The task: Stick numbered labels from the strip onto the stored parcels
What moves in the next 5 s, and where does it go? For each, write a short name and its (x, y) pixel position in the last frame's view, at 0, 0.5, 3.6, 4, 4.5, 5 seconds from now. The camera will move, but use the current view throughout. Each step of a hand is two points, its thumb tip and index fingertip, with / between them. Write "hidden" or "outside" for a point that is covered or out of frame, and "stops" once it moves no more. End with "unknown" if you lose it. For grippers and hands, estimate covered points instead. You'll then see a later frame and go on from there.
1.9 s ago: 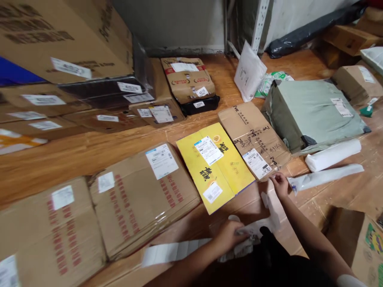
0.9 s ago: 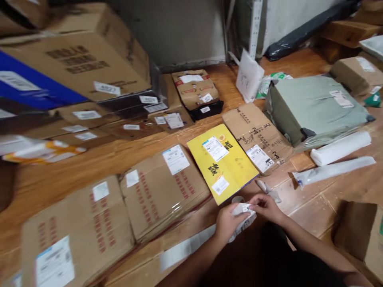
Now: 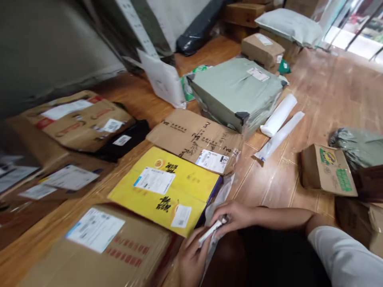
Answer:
strip of numbered labels: (212, 230) (224, 220) (234, 190) (235, 190) (235, 188) (232, 210)
left hand: (209, 234)/(214, 230) (219, 230)/(217, 229) (233, 184)/(232, 187) (233, 184)/(232, 187) (233, 185)/(232, 188) (229, 211)/(231, 209)
right hand: (214, 243)/(209, 229) (240, 154)/(240, 153) (240, 162)/(241, 167) (237, 160)/(242, 163) (234, 167)/(236, 172) (239, 156)/(237, 161)

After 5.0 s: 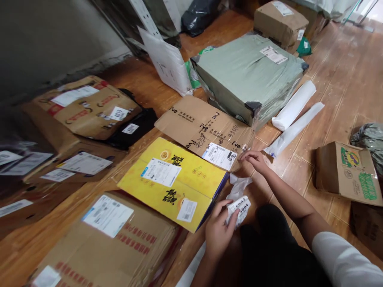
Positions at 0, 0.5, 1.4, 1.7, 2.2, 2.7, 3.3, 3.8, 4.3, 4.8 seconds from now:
strip of numbered labels: (238, 209) (215, 260) (225, 255) (223, 263) outside outside outside outside outside outside
left hand: (235, 210)/(237, 208) (217, 251)/(220, 251) (223, 260)/(223, 263) (219, 270)/(219, 278) outside outside outside outside outside outside
right hand: (247, 151)/(245, 156) (211, 259)/(210, 243) (218, 205)/(222, 205) (216, 204)/(224, 199) outside outside outside outside outside outside

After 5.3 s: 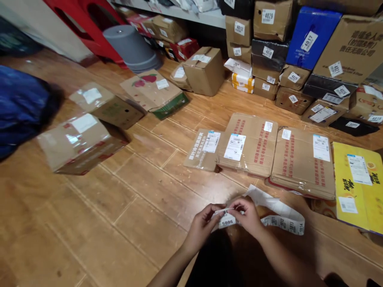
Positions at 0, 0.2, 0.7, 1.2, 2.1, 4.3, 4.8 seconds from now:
strip of numbered labels: (229, 221) (228, 214) (226, 208) (222, 206) (219, 205) (228, 216) (155, 208)
left hand: (223, 211)/(222, 214) (228, 201)/(226, 201) (223, 203)/(221, 206) (217, 197)/(219, 199) (217, 190)/(219, 190) (197, 160)/(203, 153) (139, 177)/(181, 156)
right hand: (227, 209)/(228, 210) (232, 200)/(232, 202) (243, 180)/(244, 183) (222, 199)/(225, 197) (218, 195)/(219, 196) (219, 203)/(225, 213) (151, 172)/(170, 191)

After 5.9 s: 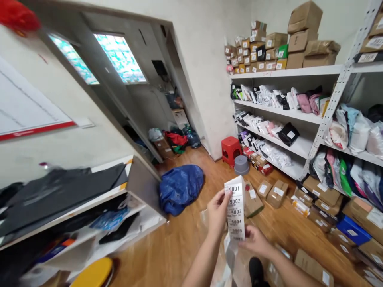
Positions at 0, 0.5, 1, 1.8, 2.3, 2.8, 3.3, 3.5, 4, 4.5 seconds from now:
strip of numbered labels: (235, 211) (229, 141) (248, 124) (271, 103) (270, 91) (265, 86) (267, 85) (265, 85) (269, 83) (268, 81)
label 5001: (234, 189) (222, 116) (252, 94) (280, 90) (277, 78) (272, 71) (284, 61) (278, 61) stops
label 5002: (235, 202) (224, 125) (252, 102) (277, 97) (275, 83) (271, 77) (274, 68) (273, 66) (278, 52) (285, 39)
label 5003: (236, 213) (226, 131) (251, 106) (272, 100) (272, 87) (268, 80) (271, 73) (270, 71) (275, 59) (273, 54)
label 5004: (236, 222) (227, 135) (249, 110) (268, 102) (268, 89) (265, 82) (268, 77) (267, 76) (274, 65) (272, 60)
label 5005: (237, 232) (230, 143) (250, 117) (262, 101) (268, 93) (265, 86) (268, 82) (267, 81) (274, 72) (272, 67)
left hand: (232, 191)/(232, 189) (222, 117)/(220, 119) (251, 95)/(250, 97) (279, 87)/(278, 92) (277, 59)/(277, 54) (270, 71)/(273, 69) (272, 68)/(272, 71) (271, 65)/(273, 69) (278, 53)/(277, 56) (274, 55)/(274, 60)
right hand: (236, 245)/(234, 234) (233, 171)/(234, 171) unknown

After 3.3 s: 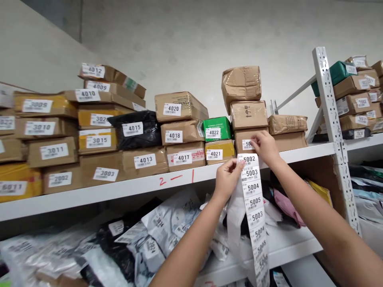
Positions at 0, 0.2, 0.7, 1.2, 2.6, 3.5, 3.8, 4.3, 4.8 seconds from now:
strip of numbered labels: (255, 217) (248, 217) (249, 200) (247, 199) (226, 192) (244, 205) (275, 212) (297, 216) (306, 211)
label 5002: (249, 160) (244, 158) (239, 130) (242, 112) stops
label 5003: (251, 174) (246, 171) (243, 141) (238, 132) (242, 64) (245, 76) stops
label 5004: (253, 188) (246, 186) (243, 155) (240, 145) (235, 136) (255, 152) (279, 155) (285, 140) (289, 137)
label 5005: (254, 203) (247, 200) (245, 169) (242, 158) (235, 151) (255, 167) (280, 168) (290, 158) (288, 153)
left hand: (247, 161)/(244, 168) (241, 156)/(243, 163) (245, 131)/(240, 137) (240, 135)/(237, 145) (238, 140)/(236, 140) (257, 152)/(257, 159) (280, 155)/(276, 166) (284, 158)/(282, 162) (286, 155)/(281, 154)
right hand: (252, 141)/(251, 138) (245, 144)/(244, 143) (242, 126)/(243, 126) (243, 109)/(244, 104) (244, 62)/(246, 63) (254, 151)/(254, 148) (280, 154)/(281, 154) (287, 138)/(288, 135) (289, 153)/(290, 154)

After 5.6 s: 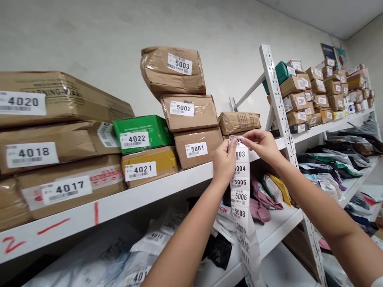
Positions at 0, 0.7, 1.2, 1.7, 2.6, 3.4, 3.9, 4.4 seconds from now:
strip of numbered labels: (241, 206) (245, 217) (240, 223) (244, 186) (247, 212) (245, 219) (244, 211) (259, 221)
flat brown taped parcel (5005): (239, 123) (239, 123) (239, 123) (239, 123) (247, 120) (247, 122) (245, 114) (243, 121)
label 5005: (238, 141) (240, 148) (242, 142) (245, 119) (257, 133) (256, 148) (254, 122) (246, 121)
left hand: (237, 139)/(237, 151) (241, 145)/(236, 154) (243, 149)/(231, 163) (233, 136)/(233, 108) (235, 139)/(237, 127) (235, 146)/(238, 142) (234, 132)/(236, 115) (241, 151)/(239, 138)
right hand: (239, 141)/(241, 140) (240, 147)/(241, 145) (245, 135)/(247, 135) (245, 120)/(252, 102) (256, 136)/(263, 120) (260, 145)/(267, 133) (255, 128)/(261, 111) (255, 144)/(259, 125)

